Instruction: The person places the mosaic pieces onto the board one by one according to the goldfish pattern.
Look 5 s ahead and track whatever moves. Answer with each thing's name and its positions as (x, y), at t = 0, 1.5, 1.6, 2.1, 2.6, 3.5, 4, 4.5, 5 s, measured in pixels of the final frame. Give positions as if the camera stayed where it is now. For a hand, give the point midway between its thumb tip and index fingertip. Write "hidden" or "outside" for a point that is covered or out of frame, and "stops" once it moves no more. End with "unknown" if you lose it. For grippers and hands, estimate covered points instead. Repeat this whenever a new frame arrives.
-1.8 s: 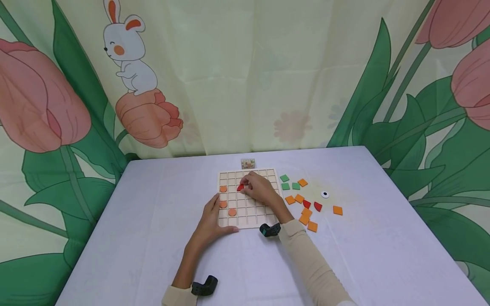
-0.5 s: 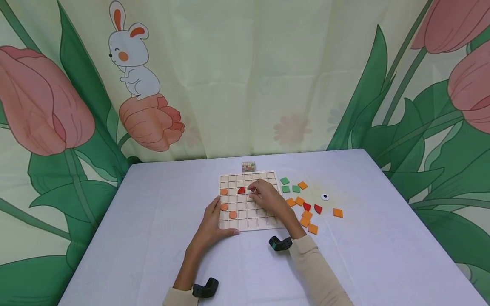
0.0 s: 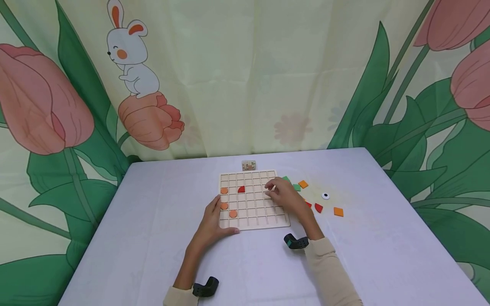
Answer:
orange square mosaic piece: hidden (291, 199) (290, 199) (290, 198) (283, 194) (251, 196) (243, 197) stops
right hand: (268, 191) (291, 200) (291, 200) (291, 199) (285, 194) (251, 198) (244, 198) stops

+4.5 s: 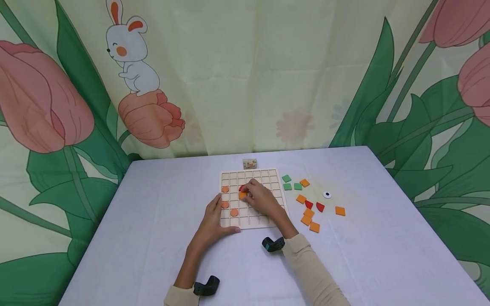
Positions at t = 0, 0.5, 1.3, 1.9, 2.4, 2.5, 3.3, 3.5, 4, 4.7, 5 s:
right hand: (244, 196) (244, 197) (245, 196) (245, 196) (256, 192) (262, 191) (318, 188) (324, 192) (328, 196) stops

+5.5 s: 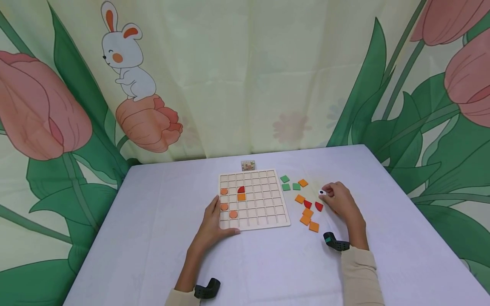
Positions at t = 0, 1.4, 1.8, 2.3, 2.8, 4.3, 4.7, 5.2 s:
white eye mosaic piece: (322, 192) (319, 191) (318, 191) (293, 191) (249, 202) (241, 204) stops
right hand: (325, 194) (322, 194) (321, 194) (295, 193) (250, 204) (243, 205) stops

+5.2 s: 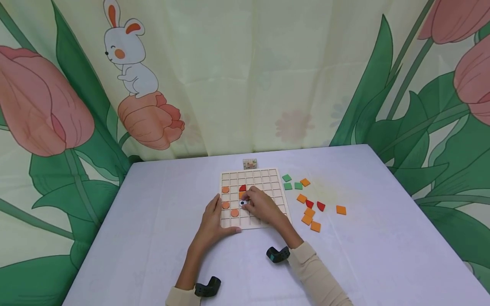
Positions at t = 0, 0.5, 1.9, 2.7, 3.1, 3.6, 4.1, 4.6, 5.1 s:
red quarter-circle mosaic piece: (309, 204) (309, 204) (309, 204) (309, 203) (309, 199) (309, 196) (310, 193) (287, 193) (258, 203)
right hand: (244, 204) (244, 204) (301, 184) (313, 203) (313, 198) (312, 197) (313, 195) (291, 195) (261, 204)

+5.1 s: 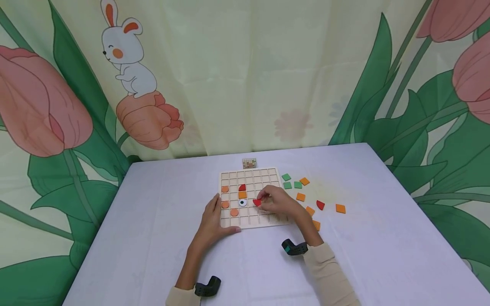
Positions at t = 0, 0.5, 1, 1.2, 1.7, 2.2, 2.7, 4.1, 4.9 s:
red quarter-circle mosaic piece: (257, 202) (245, 210) stops
right hand: (261, 204) (248, 212) (247, 213) (247, 212) (247, 212) (247, 213) (248, 213) (300, 193) (303, 197)

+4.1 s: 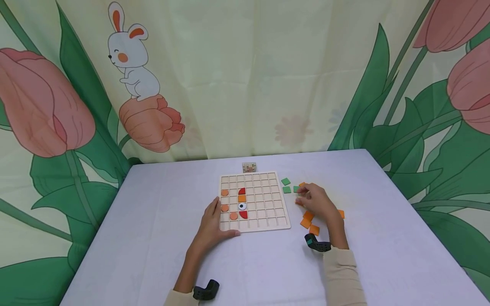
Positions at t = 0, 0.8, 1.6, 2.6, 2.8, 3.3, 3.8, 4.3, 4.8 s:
orange square mosaic piece: (299, 201) (299, 200) (298, 198) (283, 196) (274, 197) (256, 198) (250, 198) stops
right hand: (299, 197) (302, 201) (300, 200) (285, 198) (275, 199) (256, 200) (251, 198) stops

